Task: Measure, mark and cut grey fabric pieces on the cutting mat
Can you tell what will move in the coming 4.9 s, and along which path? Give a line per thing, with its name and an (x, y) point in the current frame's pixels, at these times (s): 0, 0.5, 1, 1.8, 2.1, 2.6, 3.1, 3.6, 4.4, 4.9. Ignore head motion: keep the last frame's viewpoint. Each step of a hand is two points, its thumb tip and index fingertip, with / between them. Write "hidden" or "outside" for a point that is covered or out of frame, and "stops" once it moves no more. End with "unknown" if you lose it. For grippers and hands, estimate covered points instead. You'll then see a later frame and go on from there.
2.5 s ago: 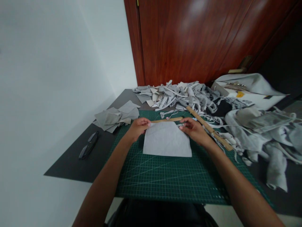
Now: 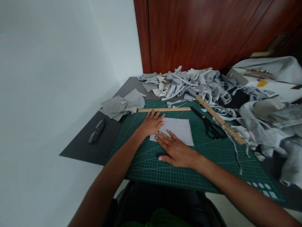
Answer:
grey rectangular fabric piece: (176, 131) (175, 131) (175, 133) (176, 138) (180, 140) (185, 145) (182, 142) (178, 142) stops
left hand: (164, 123)/(164, 116) (170, 124)/(166, 112) (183, 144)/(180, 126) (180, 154)/(184, 132) (185, 163)/(190, 138) (182, 159)/(188, 133) (173, 151)/(173, 124) (175, 152)/(173, 124) (178, 130)/(174, 118) (177, 136)/(173, 119)
right hand: (158, 160)/(154, 139) (178, 124)/(174, 121) (185, 124)/(185, 120) (186, 129)/(185, 129) (191, 137)/(185, 133) (185, 130)/(185, 130) (181, 128)/(180, 129) (174, 128)/(173, 127) (179, 126)/(177, 120) (179, 127)/(180, 127)

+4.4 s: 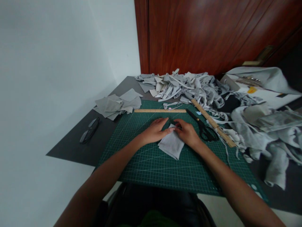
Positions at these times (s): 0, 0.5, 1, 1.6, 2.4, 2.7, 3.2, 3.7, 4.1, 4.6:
left hand: (172, 132)/(169, 119) (172, 138)/(168, 120) (174, 129)/(171, 116) (175, 126)/(170, 125) (173, 126)/(170, 120) (172, 125)/(169, 119) (172, 124)/(169, 124) (173, 124)/(170, 124) (174, 126)/(171, 125) (175, 127)/(172, 125)
right hand: (174, 128)/(172, 122) (174, 129)/(175, 129) (176, 128)/(169, 124) (176, 126)/(173, 126) (175, 126)/(173, 127) (175, 126)/(170, 126) (174, 125)/(170, 125) (172, 127)/(169, 126) (174, 126)/(172, 126) (175, 125)/(173, 127)

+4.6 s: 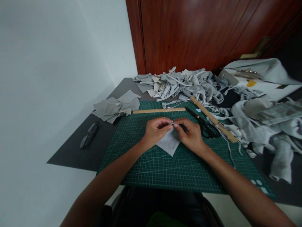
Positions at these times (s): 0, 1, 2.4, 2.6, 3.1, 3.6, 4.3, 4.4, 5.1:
grey rectangular fabric piece: (169, 141) (168, 140) (163, 132) (162, 132) (163, 131) (163, 131) (167, 131) (171, 130) (161, 123)
left hand: (174, 127)/(172, 125) (172, 124)/(168, 124) (162, 117)/(162, 117) (162, 117)/(161, 116) (159, 116)/(161, 115) (159, 116)/(162, 116) (161, 116)/(158, 116) (162, 116)/(159, 116) (152, 113)/(148, 115)
right hand: (175, 125)/(173, 127) (174, 126)/(170, 126) (174, 128)/(180, 129) (171, 131)/(174, 129) (171, 126)/(176, 121) (170, 126)/(174, 129) (172, 120)/(172, 126) (173, 119)/(174, 125) (172, 128)/(172, 115)

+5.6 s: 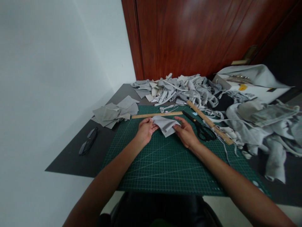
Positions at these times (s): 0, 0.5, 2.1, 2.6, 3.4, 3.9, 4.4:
right hand: (172, 126)/(174, 118) (177, 123)/(177, 120) (168, 132)/(169, 123) (170, 131)/(169, 123) (177, 121)/(184, 124) (178, 120)/(185, 119) (182, 117)/(184, 120)

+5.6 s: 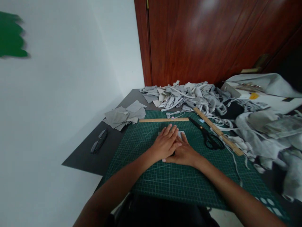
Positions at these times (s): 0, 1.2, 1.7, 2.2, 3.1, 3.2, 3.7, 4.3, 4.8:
grey rectangular fabric piece: (177, 136) (174, 145) (240, 106) (255, 119) hidden hidden hidden hidden hidden
grey fabric piece with pale underside: hidden (115, 116) (115, 115) (113, 116) (171, 134) (171, 135) (172, 138) (177, 131) (164, 142)
left hand: (180, 142)/(178, 129) (169, 132)/(167, 124) (129, 117)/(124, 117) (121, 112)/(121, 113) (169, 126)/(169, 128) (172, 131)/(170, 131) (171, 132)/(164, 136) (164, 123)/(160, 123) (153, 138)/(153, 136)
right hand: (162, 163)/(163, 135) (178, 137)/(175, 138) (253, 110)/(251, 109) (229, 117)/(257, 111) (179, 128)/(180, 128) (179, 128)/(181, 128) (178, 131)/(180, 133) (197, 123)/(198, 124) (173, 144)/(172, 147)

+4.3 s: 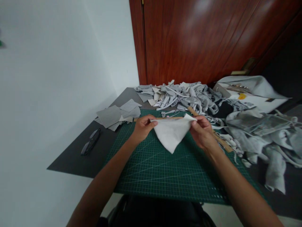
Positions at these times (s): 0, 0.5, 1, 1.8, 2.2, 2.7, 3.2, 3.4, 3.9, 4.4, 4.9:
grey fabric piece with pale underside: (172, 131) (159, 143) (160, 146) (111, 115) (114, 117) stops
light grey fabric square: (131, 108) (131, 108) (131, 108) (131, 108) (131, 108) (131, 107) (132, 107) (140, 110) (163, 129) (156, 149) (159, 142)
left hand: (159, 123)/(156, 123) (148, 139)/(148, 136) (167, 145)/(165, 141) (127, 115)/(116, 108) (137, 116)/(133, 112) (137, 118)/(133, 112) (134, 114)/(131, 108) (142, 113)/(143, 109) (159, 115)/(154, 116) (157, 132)/(156, 128) (154, 126)/(154, 124)
right hand: (192, 123)/(193, 124) (168, 144)/(168, 147) (168, 140)/(165, 139) (165, 138)/(164, 140) (163, 141)/(162, 143) (162, 143)/(161, 144) (162, 145)/(160, 143) (163, 141)/(163, 132) (170, 132)/(170, 129) (171, 132)/(173, 127) (165, 143)/(170, 141)

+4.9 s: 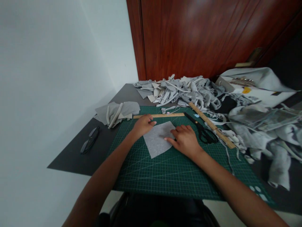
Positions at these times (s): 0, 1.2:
light grey fabric square: (159, 139) (166, 143)
left hand: (154, 123)/(154, 121) (148, 120)/(149, 119)
right hand: (166, 140)/(171, 138) (187, 122)/(186, 118)

